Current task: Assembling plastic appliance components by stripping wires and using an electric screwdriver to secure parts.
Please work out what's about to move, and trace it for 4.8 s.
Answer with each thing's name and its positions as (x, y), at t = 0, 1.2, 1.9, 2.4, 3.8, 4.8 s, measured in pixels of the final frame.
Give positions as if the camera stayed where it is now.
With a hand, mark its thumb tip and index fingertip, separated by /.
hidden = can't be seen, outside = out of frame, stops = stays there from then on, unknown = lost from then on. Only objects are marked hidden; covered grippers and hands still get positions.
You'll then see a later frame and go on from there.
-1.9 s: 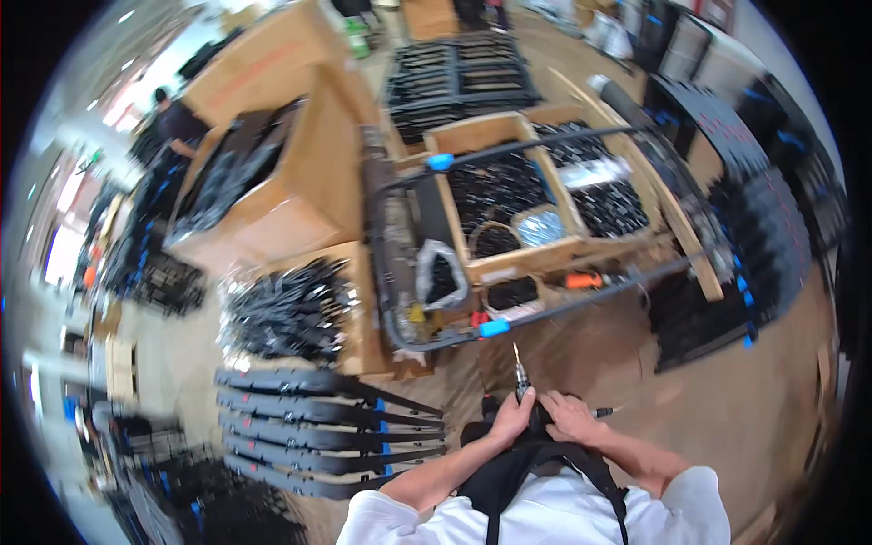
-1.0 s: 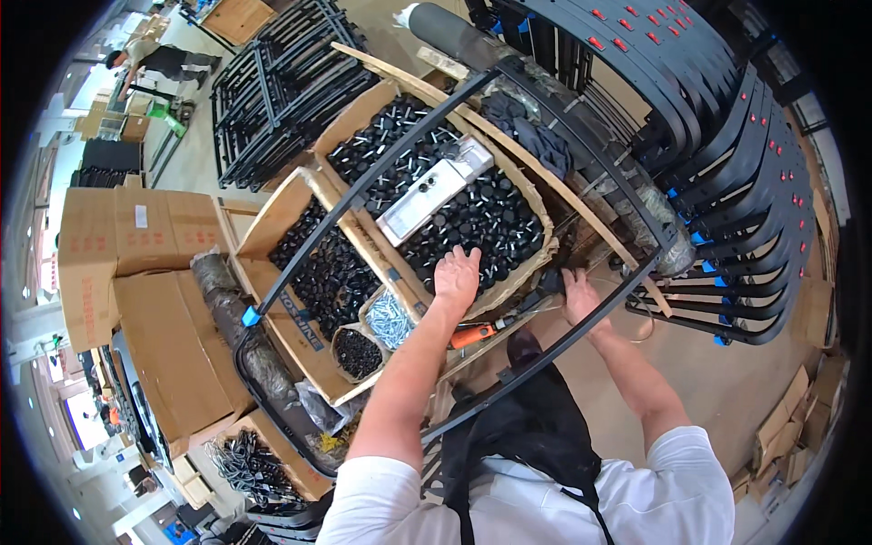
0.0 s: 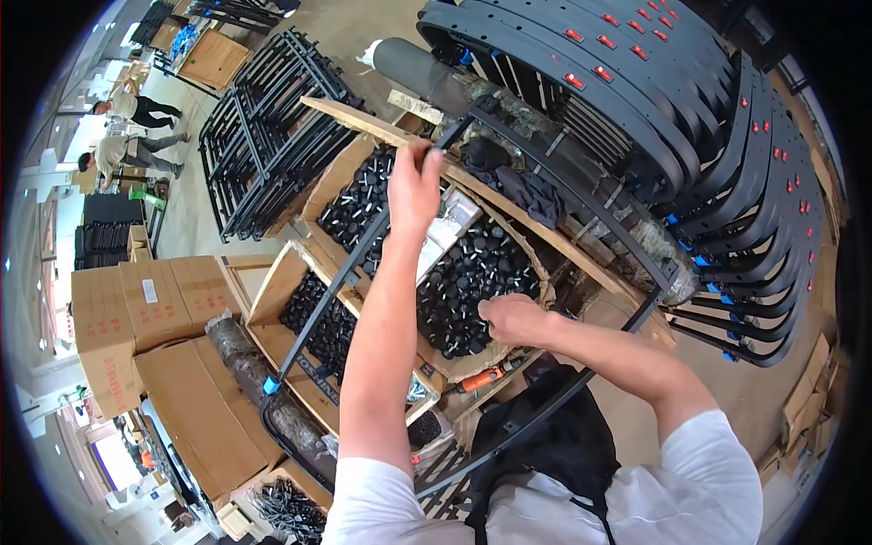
black threaded knob: (428, 151) (457, 113) (459, 117) (455, 115) hidden hidden
left hand: (440, 156)/(435, 148) (458, 115)/(457, 100) (465, 110)/(466, 99) (465, 112)/(465, 99) (485, 119)/(449, 85) (460, 119)/(431, 103)
right hand: (498, 325)/(494, 317) (672, 315)/(676, 292) (664, 303)/(672, 286) (660, 310)/(682, 295) (661, 304)/(677, 295) (669, 298)/(683, 288)

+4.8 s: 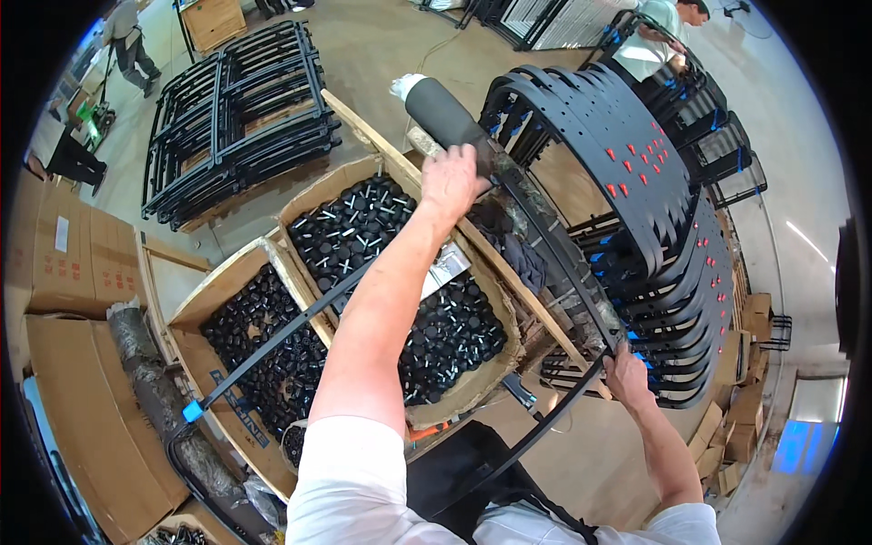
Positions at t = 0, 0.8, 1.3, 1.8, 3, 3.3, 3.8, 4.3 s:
black threaded knob: hidden hidden (321, 232) (361, 419) (414, 512) (421, 506) (455, 496) hidden
left hand: (479, 179)/(462, 155) (351, 235)/(356, 225) (313, 210)/(327, 212) (369, 418)/(358, 403) (424, 515)/(409, 502) (428, 512)/(413, 498) (463, 503)/(450, 488) (476, 502)/(473, 488)
right hand: (607, 360)/(619, 353) (462, 236)/(467, 235) (400, 210)/(400, 208) (349, 247)/(342, 222) (301, 295)/(315, 290) (294, 293)/(304, 271) (281, 302)/(301, 274) (276, 294)/(275, 277)

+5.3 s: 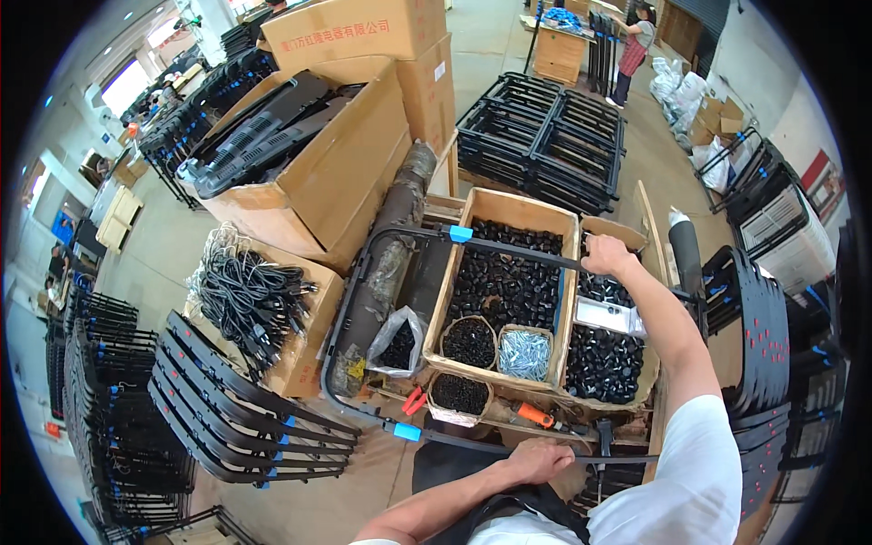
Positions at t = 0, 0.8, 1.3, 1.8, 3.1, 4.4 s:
left hand: (562, 462)/(568, 456) (567, 467)/(564, 461) (559, 464)/(568, 456) (561, 465)/(558, 448) (569, 466)/(571, 450) (189, 249)/(185, 252)
right hand: (576, 251)/(590, 252) (601, 271)/(600, 259) (595, 257)/(596, 255) (592, 256)/(592, 252) (581, 251)/(586, 248) (575, 469)/(589, 452)

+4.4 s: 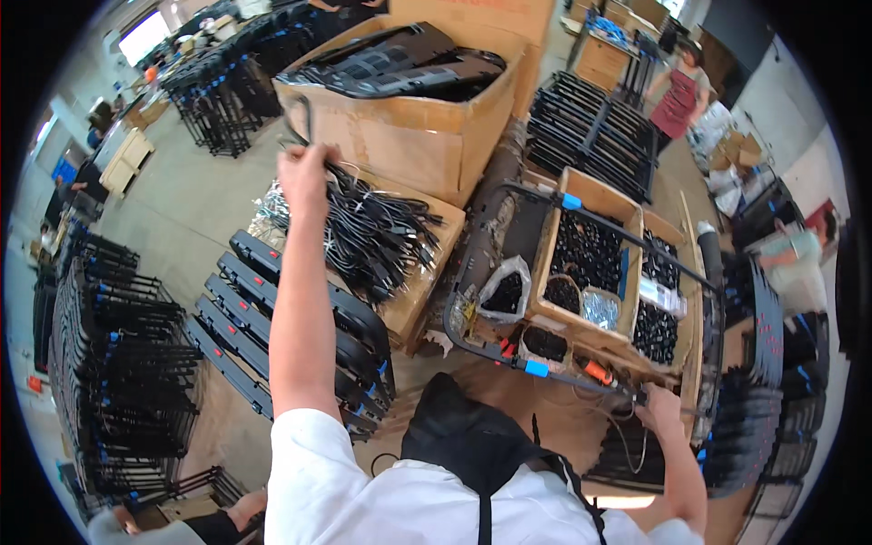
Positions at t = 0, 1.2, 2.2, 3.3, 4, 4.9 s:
bundled black power cord: (301, 139) (567, 349) (569, 367) (577, 367) (545, 391) (480, 401)
left hand: (324, 146)/(313, 149) (564, 366)/(555, 355) (568, 362)/(563, 382) (486, 295)/(488, 264) (514, 338)/(523, 337) (466, 364)/(472, 368)
right hand: (643, 413)/(653, 399) (644, 407)/(645, 408) (615, 301)/(595, 304) (587, 355)/(560, 353) (546, 395)/(539, 384) (487, 406)/(477, 414)

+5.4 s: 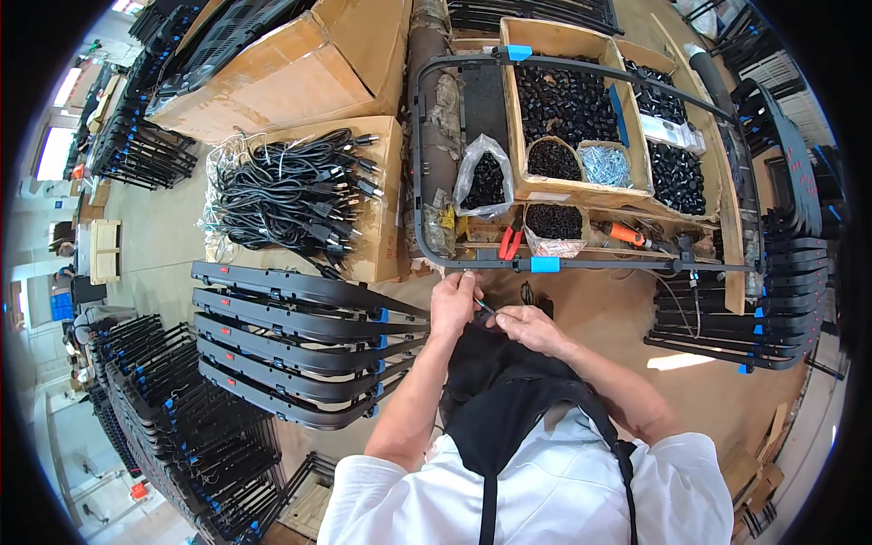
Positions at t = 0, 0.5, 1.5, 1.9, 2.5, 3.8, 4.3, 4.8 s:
bundled black power cord: (493, 313) (484, 306) (472, 293) (474, 284) (460, 246) (466, 238) (473, 241) (473, 246)
left hand: (469, 274)/(478, 283) (466, 276)/(473, 282) (475, 316)/(484, 322) (470, 322)/(478, 317) (464, 282)/(471, 280) (475, 268)/(476, 260) (478, 269)/(480, 264) (469, 272)/(478, 265)
right hand: (498, 319)/(492, 329) (491, 315)/(483, 327) (476, 245)/(488, 252) (490, 197)/(489, 211) (467, 164)/(463, 174) (492, 204)/(497, 199) (489, 183)/(493, 182) (457, 307)/(455, 291)

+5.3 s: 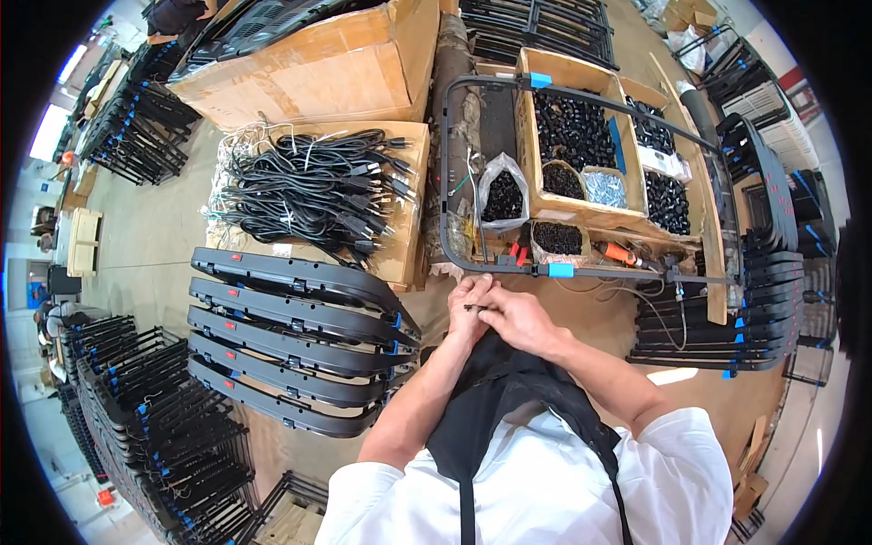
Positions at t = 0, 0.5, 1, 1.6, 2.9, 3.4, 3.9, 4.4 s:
bundled black power cord: (481, 259) (482, 300) (485, 293) (473, 293) (471, 294) (477, 295) (476, 290) (468, 286)
small black cord clip: (471, 308) (487, 286) (484, 286) (477, 288) (467, 303) (477, 292) (476, 286) (468, 283)
red-handled pliers: (519, 252) (519, 252) (519, 252) hidden (504, 255) (524, 304) (497, 314) (494, 316)
left hand: (486, 276)/(488, 280) (483, 274)/(485, 280) (480, 296)/(482, 303) (476, 295)/(480, 296) (469, 305)/(474, 307) (472, 293)/(480, 295) (476, 289)/(482, 292) (468, 287)/(472, 295)
right hand: (486, 316)/(486, 303) (492, 276)/(484, 278) (490, 286)/(487, 277) (488, 291)/(481, 281) (503, 269)/(509, 266) (513, 297)/(517, 312) (500, 337)/(507, 303) (495, 347)/(503, 298)

